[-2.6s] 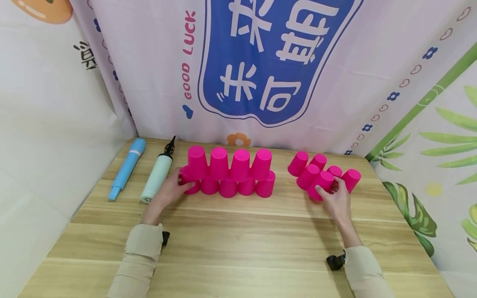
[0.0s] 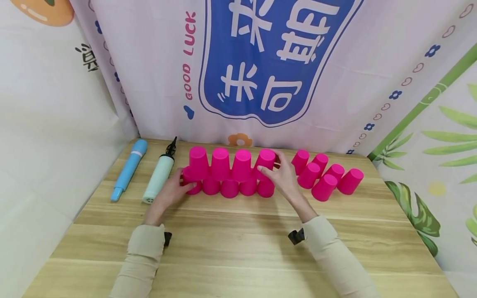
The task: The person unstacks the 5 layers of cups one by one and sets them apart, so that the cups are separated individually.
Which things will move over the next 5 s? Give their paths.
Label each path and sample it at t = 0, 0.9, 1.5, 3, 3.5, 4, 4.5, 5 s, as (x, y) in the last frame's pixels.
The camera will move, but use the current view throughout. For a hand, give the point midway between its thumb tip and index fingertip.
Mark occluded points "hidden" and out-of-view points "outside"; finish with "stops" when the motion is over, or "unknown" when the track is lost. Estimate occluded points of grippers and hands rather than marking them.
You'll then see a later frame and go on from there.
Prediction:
pink plastic cup: (265, 164) (295, 176) (316, 194) (343, 196) stops
right hand: (257, 159) (289, 170) (310, 186) (339, 189) (338, 187) (343, 182) (284, 154) (237, 153)

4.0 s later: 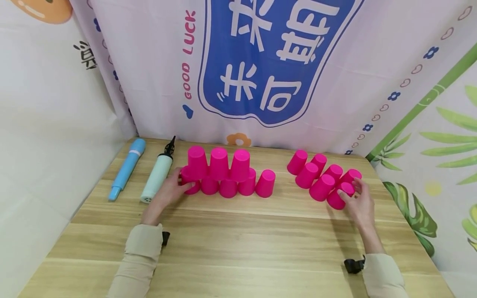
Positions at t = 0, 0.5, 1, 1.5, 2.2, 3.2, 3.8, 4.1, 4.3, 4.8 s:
pink plastic cup: (240, 165) (240, 165) (240, 165) (242, 165) (274, 163) (297, 181) (295, 182) stops
right hand: (341, 183) (283, 154) (236, 153) (235, 156) (269, 155) (292, 171) (291, 173) (291, 166) (276, 155) (217, 156)

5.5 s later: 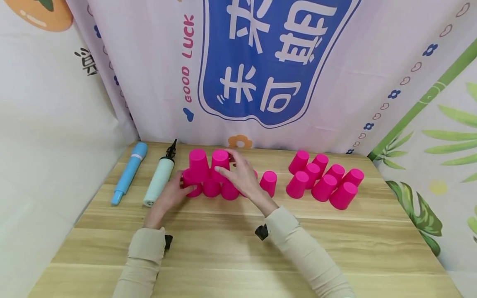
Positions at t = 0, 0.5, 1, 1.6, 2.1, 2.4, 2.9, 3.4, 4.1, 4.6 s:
pink plastic cup: (220, 165) (230, 165) (246, 169) (264, 175) (281, 179) (292, 180) (307, 187) (312, 193) (312, 196) (311, 198)
right hand: (213, 159) (224, 160) (239, 163) (259, 168) (276, 172) (288, 173) (303, 180) (307, 186) stops

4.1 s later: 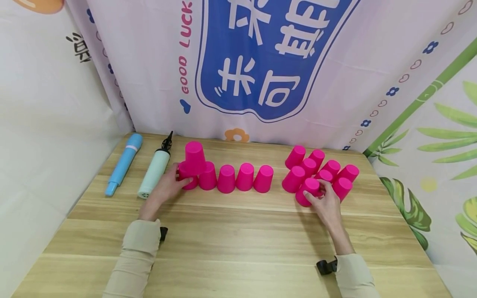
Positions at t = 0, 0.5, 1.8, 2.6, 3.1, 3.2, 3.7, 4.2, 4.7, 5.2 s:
pink plastic cup: (195, 157) (195, 157) (195, 155) (205, 156) (247, 163) (259, 163) (315, 166) (355, 169) (377, 178) (365, 187)
right hand: (304, 186) (306, 184) (189, 149) (198, 149) (239, 156) (252, 156) (311, 159) (352, 161) (374, 169) (363, 179)

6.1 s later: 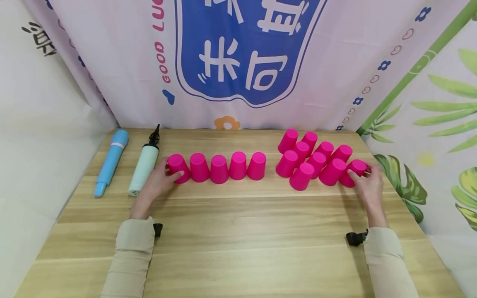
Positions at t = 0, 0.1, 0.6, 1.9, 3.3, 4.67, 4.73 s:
pink plastic cup: (256, 166) (256, 166) (256, 166) (254, 168) (269, 149) (268, 152) (272, 147)
right hand: (350, 166) (350, 166) (362, 157) (249, 161) (266, 141) (264, 137) (258, 137)

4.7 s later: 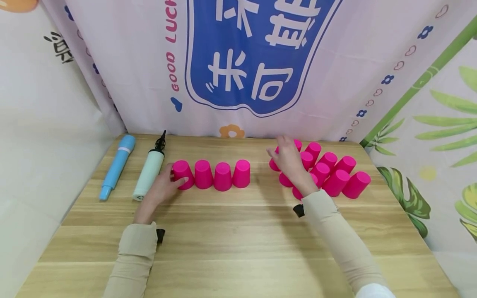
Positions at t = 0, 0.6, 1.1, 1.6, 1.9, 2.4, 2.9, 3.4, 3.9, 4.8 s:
pink plastic cup: (241, 174) (241, 173) (257, 171) (266, 170) (267, 169) (267, 168) stops
pink plastic cup: (222, 176) (222, 176) (222, 176) (222, 176) (222, 176) (222, 176) (222, 176) (222, 176) (250, 183) (275, 186)
right hand: (263, 145) (234, 166) (249, 163) (259, 162) (260, 162) (262, 160) (234, 161) (216, 170) (244, 177) (269, 179)

